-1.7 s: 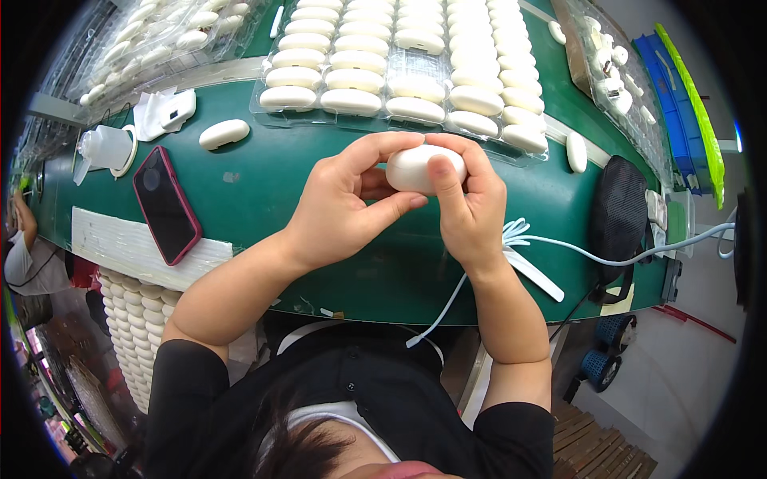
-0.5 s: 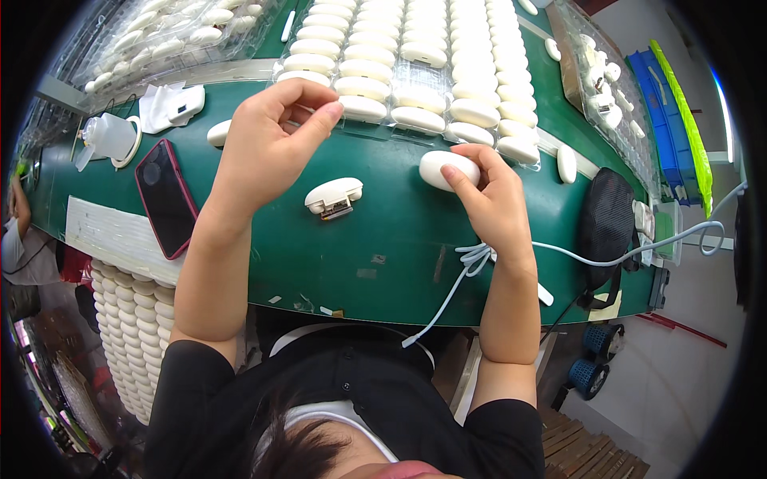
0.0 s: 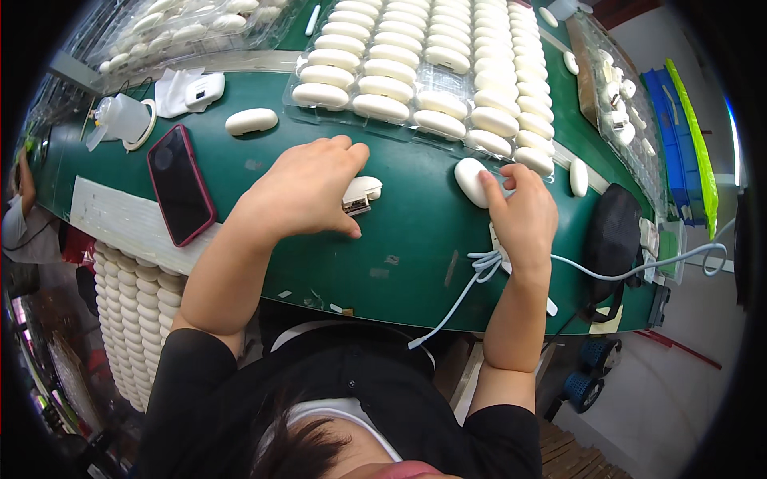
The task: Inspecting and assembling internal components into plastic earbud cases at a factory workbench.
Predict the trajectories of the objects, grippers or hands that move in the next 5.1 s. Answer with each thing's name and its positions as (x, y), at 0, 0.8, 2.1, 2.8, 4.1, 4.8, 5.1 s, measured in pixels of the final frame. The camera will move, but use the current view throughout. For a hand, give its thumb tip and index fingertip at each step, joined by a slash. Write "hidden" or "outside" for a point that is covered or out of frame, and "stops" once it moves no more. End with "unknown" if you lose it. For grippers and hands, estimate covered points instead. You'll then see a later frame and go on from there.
earbud case insert with lid and circuit board: (360, 193) (419, 170) (438, 168) (449, 181) (447, 181) (441, 167) (438, 163)
left hand: (347, 225)/(349, 170) (417, 203)/(425, 153) (422, 194)/(433, 141) (417, 212)/(432, 119) (428, 215)/(424, 130) (426, 187)/(408, 115) (427, 186)/(411, 120)
right hand: (484, 175)/(502, 174) (447, 190)/(444, 149) (448, 189)/(456, 161) (542, 194)/(505, 173) (491, 167)/(452, 165) (495, 164)/(452, 155) (439, 187)/(443, 153)

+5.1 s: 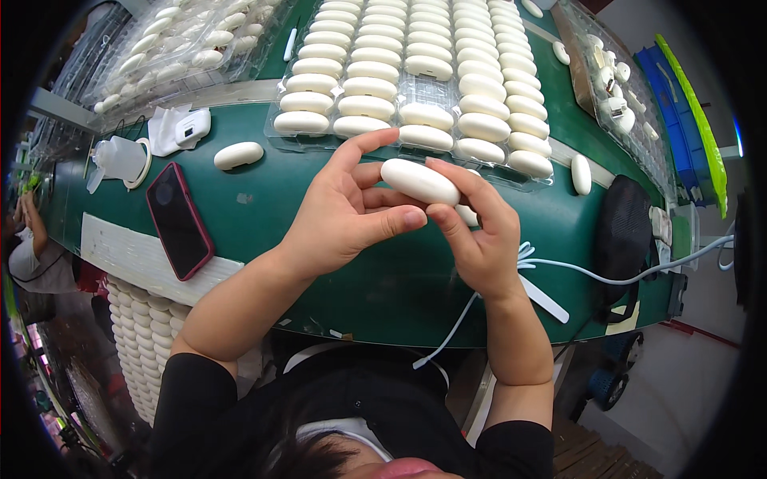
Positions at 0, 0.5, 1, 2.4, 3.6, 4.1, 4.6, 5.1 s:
earbud case insert with lid and circuit board: (421, 183) (404, 181) (322, 112) (402, 164) (416, 168) (424, 189) (422, 184) (474, 200)
white earbud case bottom shell: (427, 116) (427, 116) (427, 116) (440, 170) (421, 199) (426, 215) (424, 209) (480, 218)
left hand: (414, 208)/(395, 137) (411, 209)/(406, 145) (333, 121)/(317, 79) (394, 176)/(401, 136) (403, 217)/(404, 143) (403, 230)/(418, 167) (413, 232)/(420, 164) (412, 237)/(416, 158)
right hand: (429, 206)/(430, 170) (433, 212)/(454, 152) (470, 139)/(471, 120) (457, 164)/(446, 133) (426, 231)/(451, 137) (428, 232)/(440, 170) (476, 178)/(467, 150) (533, 188)/(451, 177)

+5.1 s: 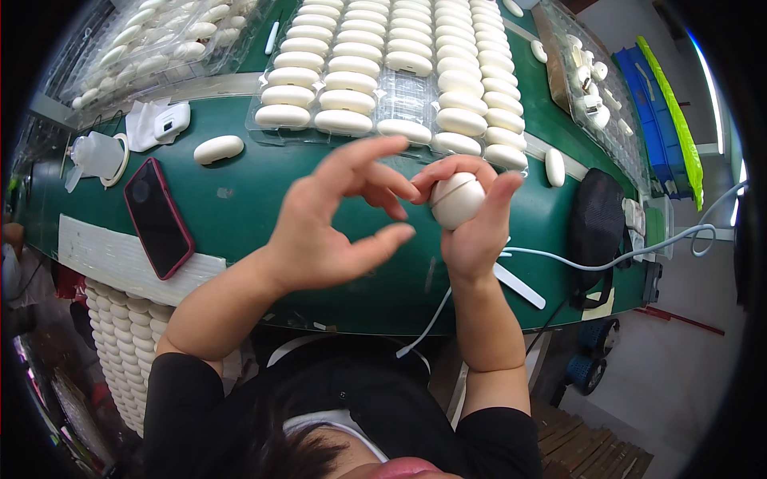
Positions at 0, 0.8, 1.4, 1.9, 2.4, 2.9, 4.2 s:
earbud case insert with lid and circuit board: (454, 192) (437, 213) (409, 165) (408, 165) (422, 188) (398, 179) (448, 164)
white earbud case bottom shell: (460, 208) (437, 226) (400, 189) (405, 195) (419, 213) (398, 190) (448, 170)
left hand: (394, 227)/(400, 151) (424, 250)/(422, 213) (394, 201)/(381, 124) (385, 205)/(393, 172) (388, 243)/(358, 144) (381, 192)/(384, 150) (368, 167)/(361, 116)
right hand: (511, 180)/(431, 169) (463, 196)/(437, 178) (442, 179)/(438, 147) (414, 216)/(430, 184) (448, 295)/(450, 151) (389, 222)/(413, 158) (435, 184)/(452, 150)

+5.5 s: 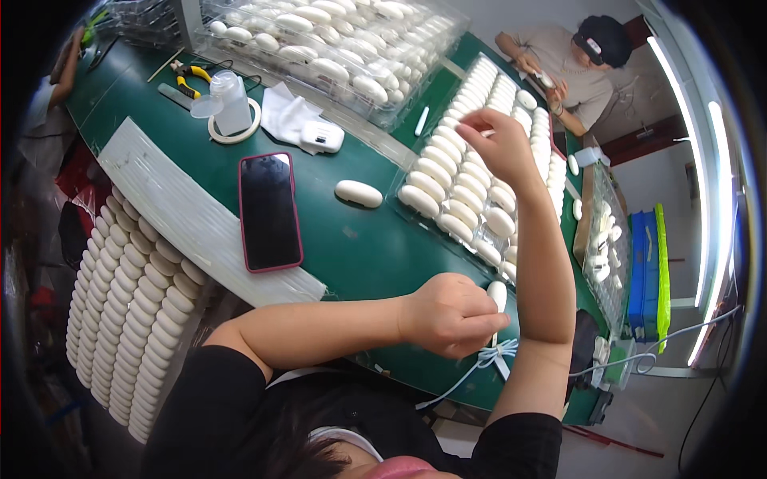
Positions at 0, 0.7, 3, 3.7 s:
earbud case insert with lid and circuit board: hidden (404, 1) (495, 296) (487, 288)
left hand: (486, 327)/(503, 324) (451, 205)/(453, 189) (477, 315)/(480, 301) (478, 299)/(477, 294)
right hand: (459, 127)/(462, 123) (393, 9)/(414, 4) (507, 333)/(520, 316) (530, 300)/(505, 281)

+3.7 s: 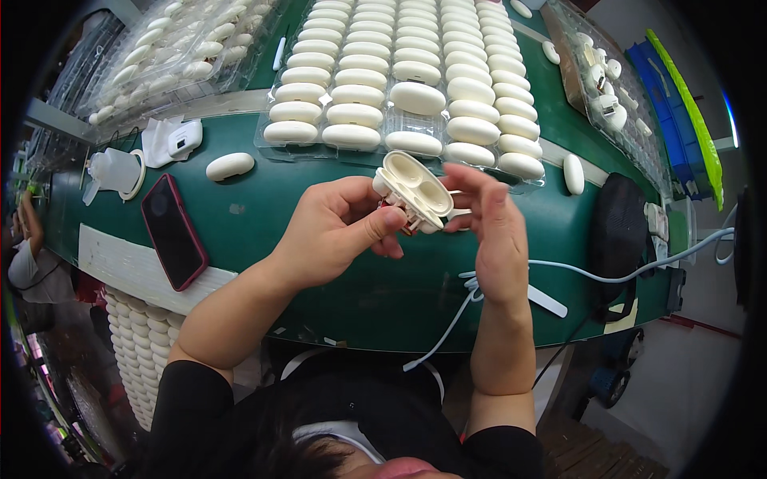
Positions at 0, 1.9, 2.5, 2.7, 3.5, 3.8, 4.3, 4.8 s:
earbud case insert with lid and circuit board: (412, 193) (337, 117) (388, 166) (394, 178) (404, 181) (407, 185) (407, 191) (397, 173)
white earbud case bottom shell: (413, 144) (406, 141) (437, 171) (426, 181) (421, 196) (410, 212) (408, 217) (402, 198)
left hand: (395, 215)/(405, 208) (323, 123)/(320, 86) (376, 172)/(375, 138) (385, 182)/(384, 149) (397, 211)/(394, 161) (392, 233)/(405, 162) (389, 236)/(402, 170) (389, 217)/(386, 156)
right hand: (492, 184)/(450, 171) (413, 144)/(413, 122) (456, 163)/(445, 144) (445, 173)/(434, 151) (418, 205)/(424, 149) (410, 236)/(440, 158) (415, 238)/(429, 174) (397, 238)/(426, 143)

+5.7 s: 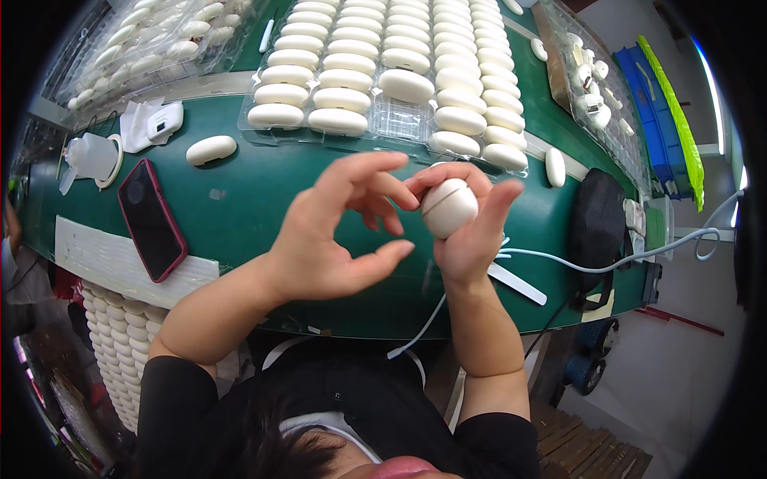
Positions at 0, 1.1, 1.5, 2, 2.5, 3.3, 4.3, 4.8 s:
earbud case insert with lid and circuit board: (446, 196) (402, 193) (397, 183) (401, 189) (340, 98) (377, 124) (353, 105) (396, 176)
white earbud case bottom shell: (454, 214) (404, 206) (398, 197) (401, 202) (340, 119) (376, 149) (356, 135) (394, 202)
flat white nail file: (516, 283) (516, 283) (516, 283) (516, 283) (516, 283) (498, 199) (356, 208) (366, 245)
left hand: (402, 244)/(405, 167) (405, 228)/(401, 184) (395, 216)/(394, 155) (391, 219)/(371, 118) (340, 137)/(327, 80) (371, 169)/(368, 122) (342, 151)/(333, 99) (374, 219)/(368, 153)
right hand: (519, 192)/(424, 173) (439, 170)/(402, 159) (423, 185)/(424, 162) (428, 188)/(425, 166) (504, 181)/(504, 175) (494, 232)/(509, 203) (373, 229)/(370, 193) (408, 224)/(441, 157)

